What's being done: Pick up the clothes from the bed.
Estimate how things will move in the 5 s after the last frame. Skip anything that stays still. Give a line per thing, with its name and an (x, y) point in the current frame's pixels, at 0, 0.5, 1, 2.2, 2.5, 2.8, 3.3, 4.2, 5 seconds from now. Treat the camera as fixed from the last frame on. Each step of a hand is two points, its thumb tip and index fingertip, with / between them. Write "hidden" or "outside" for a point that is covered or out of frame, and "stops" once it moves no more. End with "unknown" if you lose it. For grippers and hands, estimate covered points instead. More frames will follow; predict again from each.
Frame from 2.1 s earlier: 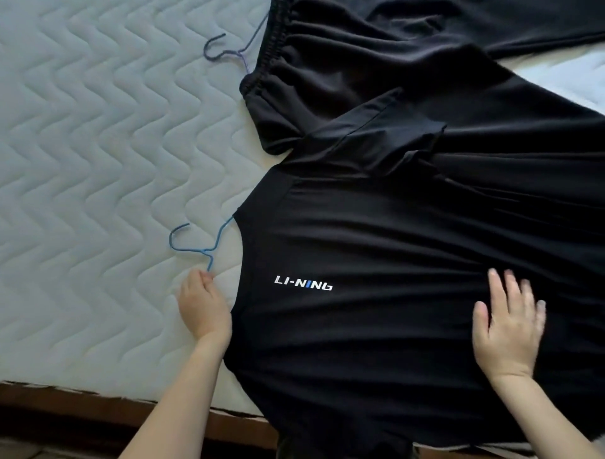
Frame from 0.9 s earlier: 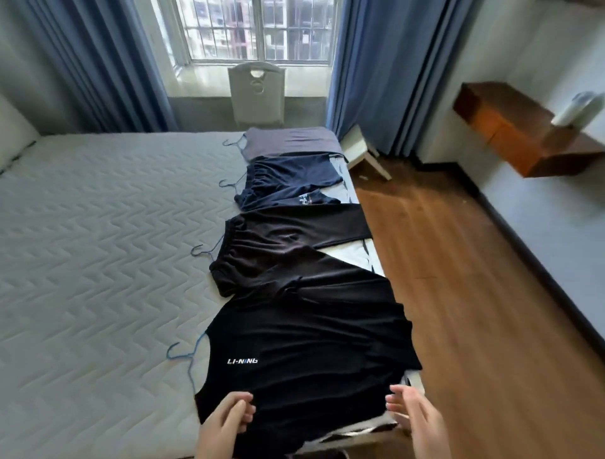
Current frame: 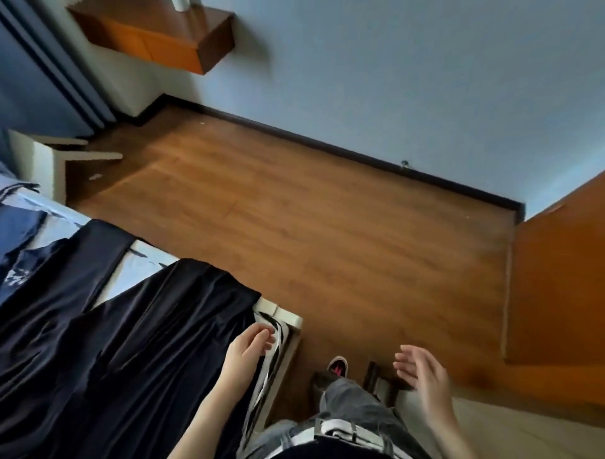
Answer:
navy shorts on purple hanger: (19, 246) (19, 246) (19, 246) (19, 246) (19, 246) (19, 246) (19, 246) (19, 246) outside
left hand: (264, 334)/(277, 338) (285, 260)/(297, 264) (294, 129)/(303, 130) (135, 107)/(137, 101) (82, 114)/(83, 109) (65, 122)/(61, 118) (49, 175)/(42, 172) outside outside
right hand: (413, 347)/(399, 353) (419, 231)/(407, 235) (392, 119)/(384, 126) (147, 58)/(150, 64) (81, 70)/(86, 76) outside/(2, 91) outside outside outside

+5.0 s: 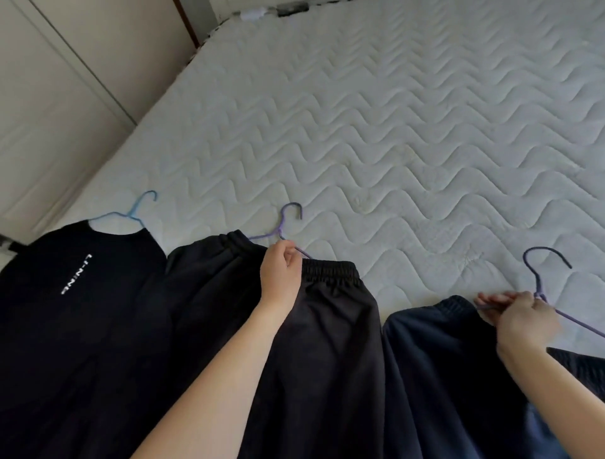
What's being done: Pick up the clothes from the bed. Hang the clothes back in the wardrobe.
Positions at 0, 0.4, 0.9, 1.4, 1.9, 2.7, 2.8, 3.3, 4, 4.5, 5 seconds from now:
navy shorts on purple hanger: (463, 397) (473, 398) outside hidden hidden hidden hidden hidden hidden outside outside
left hand: (296, 251)/(299, 249) (297, 246)/(299, 240) (143, 277)/(150, 302) unknown
right hand: (526, 297)/(503, 296) (524, 295)/(499, 297) outside unknown

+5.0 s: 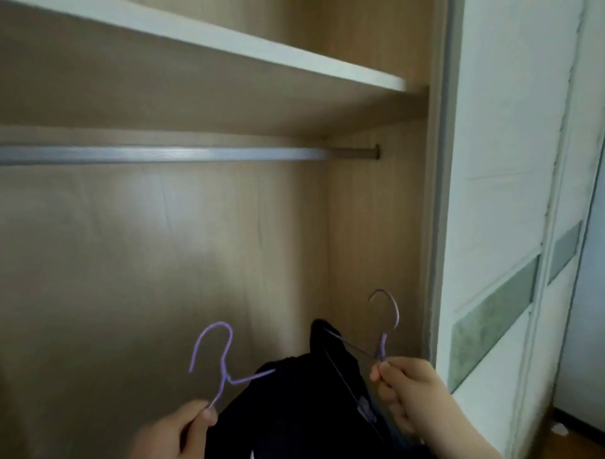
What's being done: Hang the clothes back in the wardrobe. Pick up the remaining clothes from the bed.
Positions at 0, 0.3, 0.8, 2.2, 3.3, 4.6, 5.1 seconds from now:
black drawstring trousers on purple hanger: (269, 421) (272, 315) (275, 265) (284, 241) (295, 283) outside hidden
navy shorts on purple hanger: (350, 407) (364, 305) (345, 246) (361, 232) (392, 246) hidden hidden
left hand: (219, 416)/(225, 413) (225, 297)/(240, 290) (246, 245)/(252, 254) (277, 178)/(279, 183) (274, 193)/(276, 191) unknown
right hand: (380, 366)/(375, 384) (356, 227)/(346, 230) (336, 179)/(327, 183) (343, 184)/(339, 191) (350, 172)/(347, 173) outside unknown

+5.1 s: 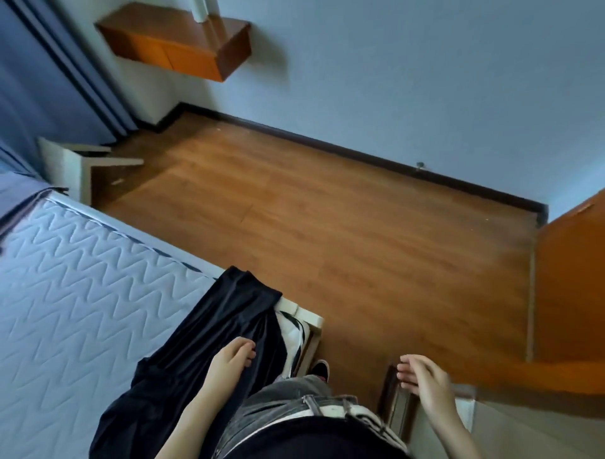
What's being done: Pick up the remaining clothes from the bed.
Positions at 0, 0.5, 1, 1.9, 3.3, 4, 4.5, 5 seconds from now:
black Li-Ning T-shirt on blue hanger: (189, 369) (189, 369) (189, 369) (189, 369) (181, 398) (182, 259) (216, 225) (171, 150)
left hand: (251, 346)/(259, 353) (283, 221)/(293, 222) (277, 265)/(283, 257) (149, 351)/(146, 343) outside (163, 237)/(171, 220) (207, 180)/(224, 174) (142, 104)/(158, 110)
right hand: (410, 360)/(399, 366) (404, 210)/(397, 216) (306, 165)/(309, 171) (104, 278)/(107, 281) (123, 372)/(112, 385) (111, 200)/(120, 207) (204, 128)/(206, 135) (221, 87)/(220, 93)

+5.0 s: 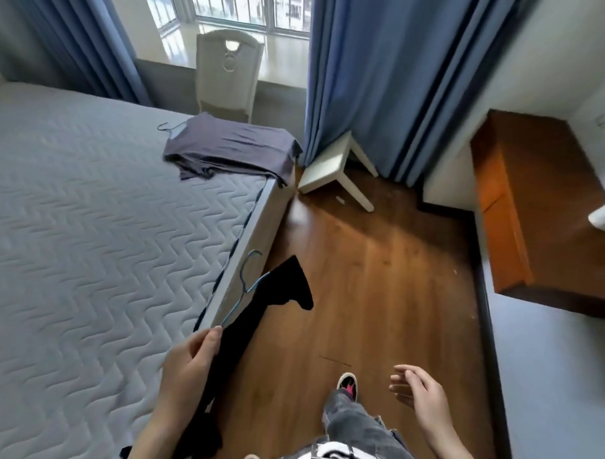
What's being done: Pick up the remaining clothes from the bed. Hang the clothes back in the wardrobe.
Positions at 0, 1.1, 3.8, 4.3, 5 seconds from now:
black Li-Ning T-shirt on blue hanger: (236, 345) (291, 169) (213, 125) (258, 129) (396, 229)
grey T-shirt on blue hanger: (234, 149) (234, 149) (232, 123) (226, 147) (263, 231)
left hand: (219, 328)/(221, 355) (276, 114)/(282, 123) (183, 80)/(195, 78) (263, 79)/(278, 77) (437, 193)/(437, 182)
right hand: (407, 375)/(392, 375) (361, 137)/(355, 139) (207, 51)/(205, 54) (222, 56)/(228, 61) (282, 146)/(297, 151)

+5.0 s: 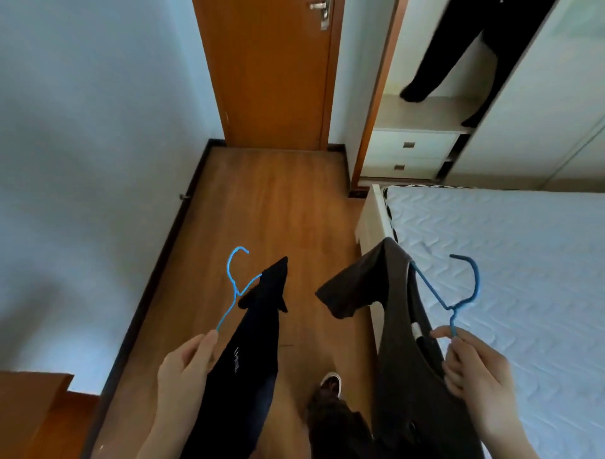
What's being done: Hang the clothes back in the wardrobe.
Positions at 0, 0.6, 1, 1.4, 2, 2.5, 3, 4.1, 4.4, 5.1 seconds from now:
black Li-Ning T-shirt on blue hanger: (241, 388) (237, 183) (260, 120) (305, 78) (388, 36) (432, 5) outside outside outside outside
grey T-shirt on blue hanger: (411, 379) (344, 185) (337, 119) (358, 79) (417, 47) (459, 19) (475, 9) outside outside outside
left hand: (215, 332)/(204, 367) (217, 170)/(218, 187) (252, 110)/(250, 118) (301, 75)/(300, 77) (388, 20)/(379, 27) outside outside outside outside outside
right hand: (455, 341)/(429, 341) (363, 157)/(353, 159) (366, 119)/(356, 119) (384, 92)/(374, 90) (443, 44)/(434, 43) outside outside outside outside outside

